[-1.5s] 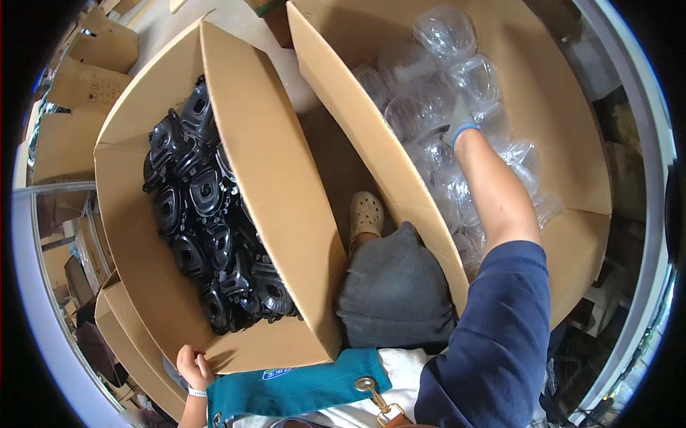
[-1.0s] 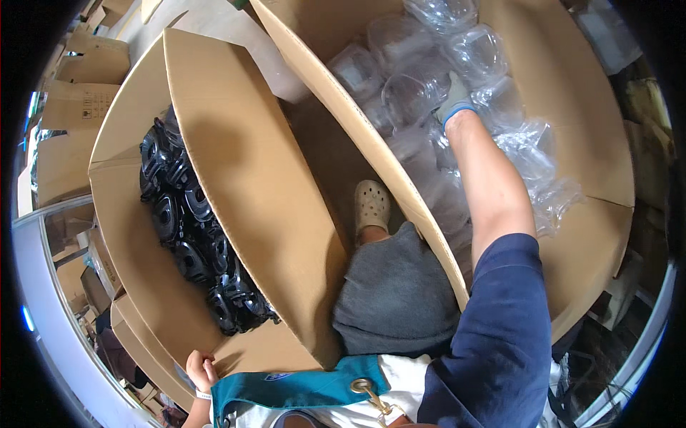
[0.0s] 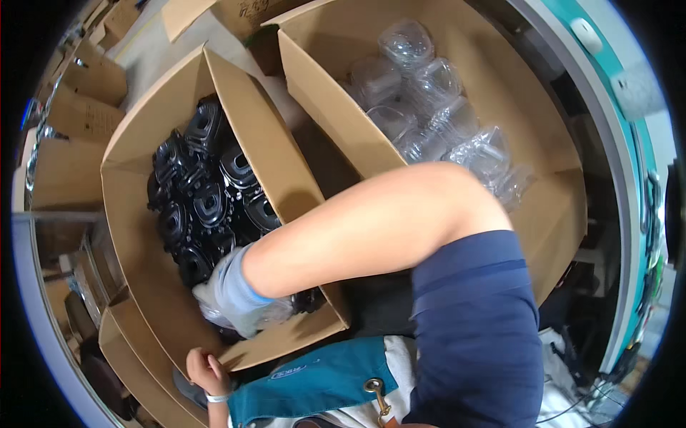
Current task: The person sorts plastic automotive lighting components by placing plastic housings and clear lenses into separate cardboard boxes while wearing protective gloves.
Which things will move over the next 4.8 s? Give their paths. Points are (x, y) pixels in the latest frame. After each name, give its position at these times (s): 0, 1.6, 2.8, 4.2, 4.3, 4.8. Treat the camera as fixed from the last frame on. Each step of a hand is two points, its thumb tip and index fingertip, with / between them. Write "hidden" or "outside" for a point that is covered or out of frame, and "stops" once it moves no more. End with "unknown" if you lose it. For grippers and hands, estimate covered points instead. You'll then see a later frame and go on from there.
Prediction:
stack of clear plastic lenses: (238, 306) (269, 264) (269, 264) (268, 246) (268, 253) (275, 248)
left hand: (211, 354)/(208, 357) (206, 361)/(204, 363) (212, 361)/(210, 363) (223, 330)/(218, 330) (226, 327)/(222, 326) (237, 323)/(235, 319)
right hand: (253, 334)/(232, 305) (508, 149)/(489, 122) (506, 163)/(493, 150) (243, 241)/(246, 194) (230, 235)/(246, 195) (243, 238)/(263, 189)

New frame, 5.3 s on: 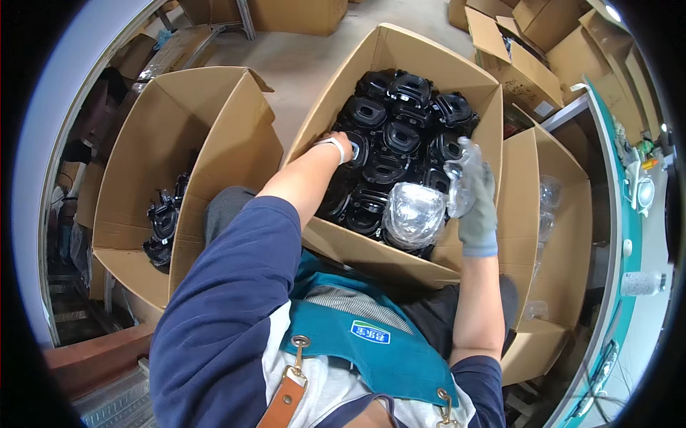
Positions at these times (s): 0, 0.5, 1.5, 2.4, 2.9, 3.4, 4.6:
clear plastic lens: (462, 178) (476, 200) (462, 173) (488, 160) (458, 151) (452, 163) (453, 176)
black plastic housing: (355, 148) (374, 148) (440, 174) (481, 162) (473, 154) (462, 152) (460, 167)
left hand: (348, 151)/(338, 137) (382, 143)/(374, 136) (452, 181)/(442, 142) (471, 157)/(471, 145) (431, 119)/(457, 122) (407, 111)/(432, 118) (428, 139)/(420, 136)
right hand: (472, 169)/(475, 153) (513, 194)/(489, 174) (467, 181)/(470, 159) (498, 174)/(500, 154) (483, 175)/(481, 169) (506, 179)/(496, 166) (480, 187)/(487, 170)

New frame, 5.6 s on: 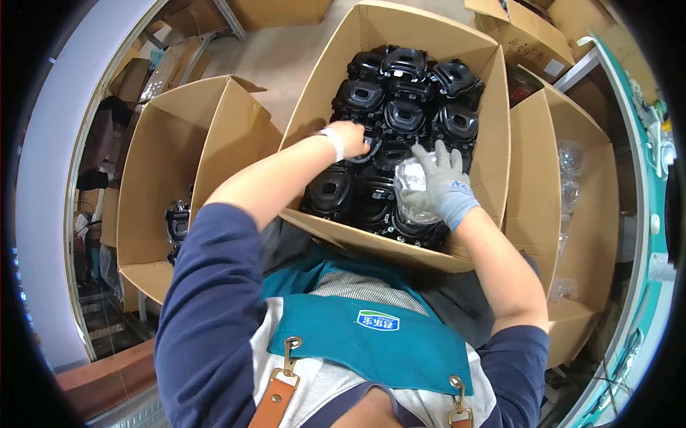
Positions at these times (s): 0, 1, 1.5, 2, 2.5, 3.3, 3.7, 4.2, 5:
clear plastic lens: hidden (482, 158) (472, 169) (444, 171) (463, 158) (420, 165) (429, 197) (428, 194) (412, 186)
black plastic housing: (360, 147) (447, 160) (442, 168) (430, 171) (454, 164) (421, 154) (427, 183) (428, 181) (408, 172)
left hand: (364, 147)/(355, 137) (445, 157)/(455, 155) (452, 173)/(444, 132) (448, 160)/(445, 132) (432, 146)/(439, 137) (347, 119)/(380, 109) (366, 129)/(393, 150) (372, 129)/(395, 154) (363, 116)/(383, 145)
right hand: (409, 198)/(419, 148) (462, 173)/(499, 145) (466, 197)/(487, 143) (444, 195)/(476, 138) (462, 167)/(494, 136) (459, 199)/(459, 177) (497, 191)/(471, 189) (488, 194)/(468, 192) (432, 230)/(482, 171)

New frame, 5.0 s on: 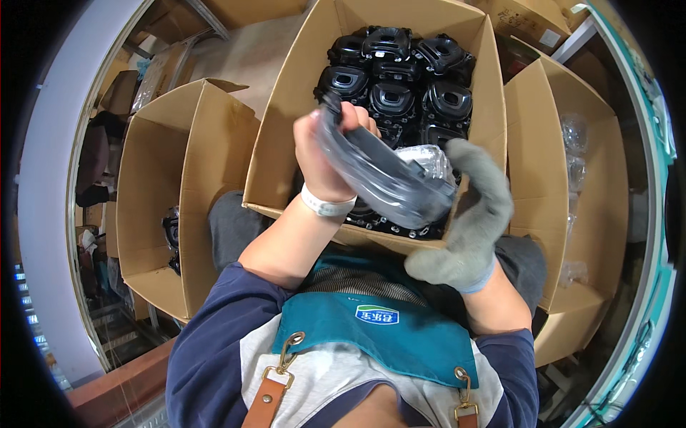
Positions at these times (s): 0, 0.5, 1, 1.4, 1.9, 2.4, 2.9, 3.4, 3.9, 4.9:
clear plastic lens: (384, 177) (238, 111) hidden hidden hidden hidden hidden hidden hidden hidden
black plastic housing: (384, 160) (243, 102) hidden hidden hidden hidden hidden hidden hidden hidden
clear plastic lens: hidden hidden hidden hidden (441, 123) (449, 185) (454, 143) (451, 152) (430, 145) (384, 124)
black plastic housing: (315, 184) (315, 184) (315, 184) (319, 188) (331, 149) (432, 144) (423, 149) (416, 150) (410, 147) (403, 118)
left hand: (320, 106)/(347, 135) (175, 116)/(203, 93) (208, 124)/(203, 116) (325, 183)/(327, 169) (342, 138)/(344, 105) (431, 124)/(438, 88) (435, 154)/(413, 98) (434, 168)/(414, 105) (428, 150)/(418, 96) (324, 77)/(375, 64)
right hand: (406, 227)/(460, 153) (401, 180)/(423, 142) (409, 201)/(409, 147) (407, 183)/(419, 139) (430, 155)/(462, 105) (462, 141)/(438, 111) (432, 172)/(474, 118) (448, 176)/(460, 111) (458, 153)/(447, 106) (432, 174)/(442, 152)

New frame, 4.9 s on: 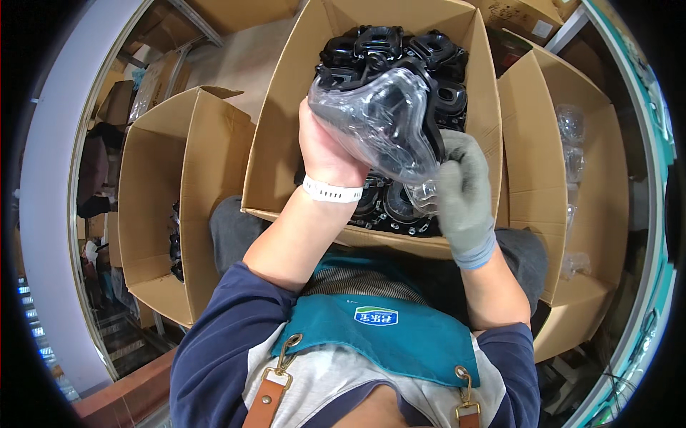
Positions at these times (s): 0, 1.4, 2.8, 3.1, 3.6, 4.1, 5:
clear plastic lens: (375, 123) (383, 189) (215, 200) (159, 174) hidden hidden hidden
black plastic housing: (391, 116) (382, 171) (203, 190) (154, 175) hidden hidden hidden
clear plastic lens: hidden hidden (458, 110) (500, 121) (511, 126) (499, 132) (445, 161)
black plastic housing: (370, 138) (370, 138) (370, 138) (370, 138) (369, 139) (342, 154) (411, 137)
left hand: (313, 79)/(363, 63) (301, 133)/(335, 147) (149, 194)/(175, 197) (138, 178)/(146, 183) (337, 150)/(349, 141) (323, 134)/(332, 119) (419, 148)/(404, 105)
right hand: (426, 170)/(435, 148) (372, 216)/(413, 162) (467, 88)/(467, 60) (552, 94)/(507, 55) (541, 121)/(527, 85) (519, 115)/(524, 92) (463, 157)/(474, 117)

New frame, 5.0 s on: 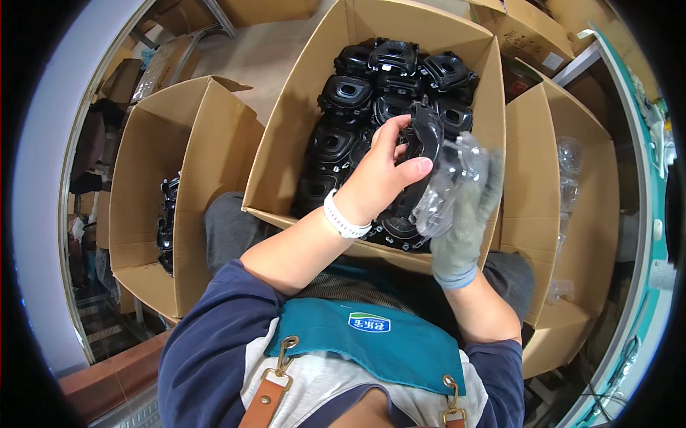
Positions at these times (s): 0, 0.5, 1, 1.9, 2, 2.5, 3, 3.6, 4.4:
clear plastic lens: (452, 184) (466, 185) (455, 177) (417, 141) (420, 145) (403, 158) (415, 190) (412, 189) (154, 150)
black plastic housing: (418, 155) (430, 174) (435, 177) (433, 144) (436, 148) (413, 148) (424, 175) (421, 176) (150, 154)
left hand: (430, 169)/(417, 125) (443, 205)/(426, 134) (448, 197)/(430, 141) (347, 104)/(393, 95) (344, 102)/(391, 95) (329, 104)/(377, 102) (349, 131)/(389, 134) (353, 137)/(387, 136) (158, 152)/(147, 162)
right hand: (471, 182)/(484, 145) (469, 192)/(482, 148) (476, 177)/(468, 141) (430, 219)/(502, 172) (433, 203)/(467, 168) (462, 181)/(456, 161) (462, 189)/(456, 175) (409, 229)/(446, 186) (410, 182)/(438, 150)

